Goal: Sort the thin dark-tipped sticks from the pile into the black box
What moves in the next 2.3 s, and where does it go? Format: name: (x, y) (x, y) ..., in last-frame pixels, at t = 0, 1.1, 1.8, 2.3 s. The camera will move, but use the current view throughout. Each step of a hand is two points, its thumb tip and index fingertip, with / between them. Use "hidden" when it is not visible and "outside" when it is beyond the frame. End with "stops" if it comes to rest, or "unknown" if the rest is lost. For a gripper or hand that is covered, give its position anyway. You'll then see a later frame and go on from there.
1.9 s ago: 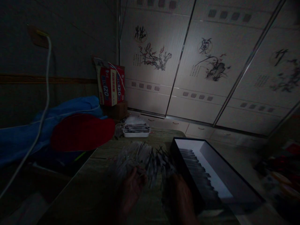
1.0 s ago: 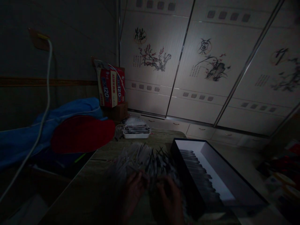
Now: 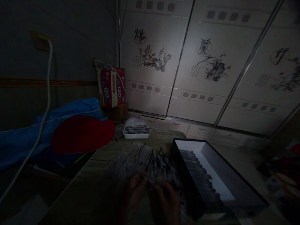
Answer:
right hand: (157, 186)/(153, 188) (156, 198)/(155, 188) stops

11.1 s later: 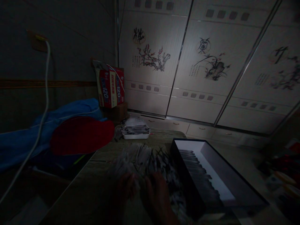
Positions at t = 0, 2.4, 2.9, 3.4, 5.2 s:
thin dark-tipped stick in clear sleeve: hidden (133, 175) (134, 176) (136, 177) (139, 179)
left hand: (133, 175)/(135, 183) (129, 177)/(128, 174) (136, 172)/(135, 174) (138, 175)/(136, 176) (142, 181)/(142, 182)
right hand: (148, 179)/(147, 179) (173, 177)/(171, 179) (171, 191)/(165, 188) (164, 188)/(160, 186) (150, 196)/(149, 190)

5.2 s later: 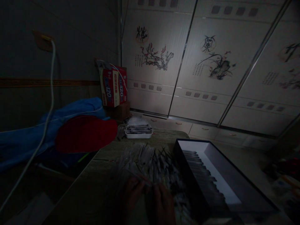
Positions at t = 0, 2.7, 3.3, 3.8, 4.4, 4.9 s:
thin dark-tipped stick in clear sleeve: (142, 179) (146, 180) (180, 169) (177, 177) (174, 176) (172, 176)
left hand: (145, 181)/(145, 182) (148, 185)/(149, 185) (146, 183)/(147, 182) (141, 180)/(143, 178) (147, 181)/(153, 175) (152, 173)/(156, 172)
right hand: (153, 197)/(152, 190) (151, 196)/(154, 183) (176, 185)/(174, 177) (176, 188)/(173, 183) (173, 189)/(168, 184) (168, 191)/(166, 183)

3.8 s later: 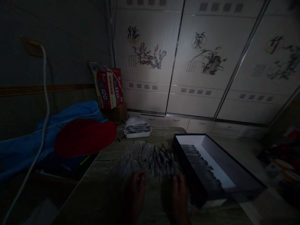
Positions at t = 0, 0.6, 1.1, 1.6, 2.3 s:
thin dark-tipped stick in clear sleeve: (176, 169) (174, 169) (172, 169) (151, 175) (149, 177)
thin dark-tipped stick in clear sleeve: hidden hidden (154, 155) (146, 168) (148, 171)
left hand: (143, 175)/(145, 173) (148, 176)/(155, 170) (154, 168)/(157, 167) (142, 165)/(141, 165) (141, 167)/(141, 162)
right hand: (176, 178)/(173, 174) (173, 180)/(169, 176) (169, 182)/(166, 175) (160, 185)/(156, 186) (157, 186)/(153, 188)

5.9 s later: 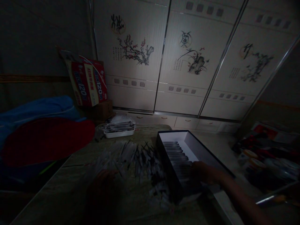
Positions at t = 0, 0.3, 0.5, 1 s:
left hand: (114, 170)/(112, 164) (113, 169)/(113, 167) (104, 171)/(110, 172) (101, 172)/(109, 173)
right hand: (196, 177)/(194, 181) (191, 163)/(187, 165) (177, 166)/(173, 166) (126, 192)/(123, 189)

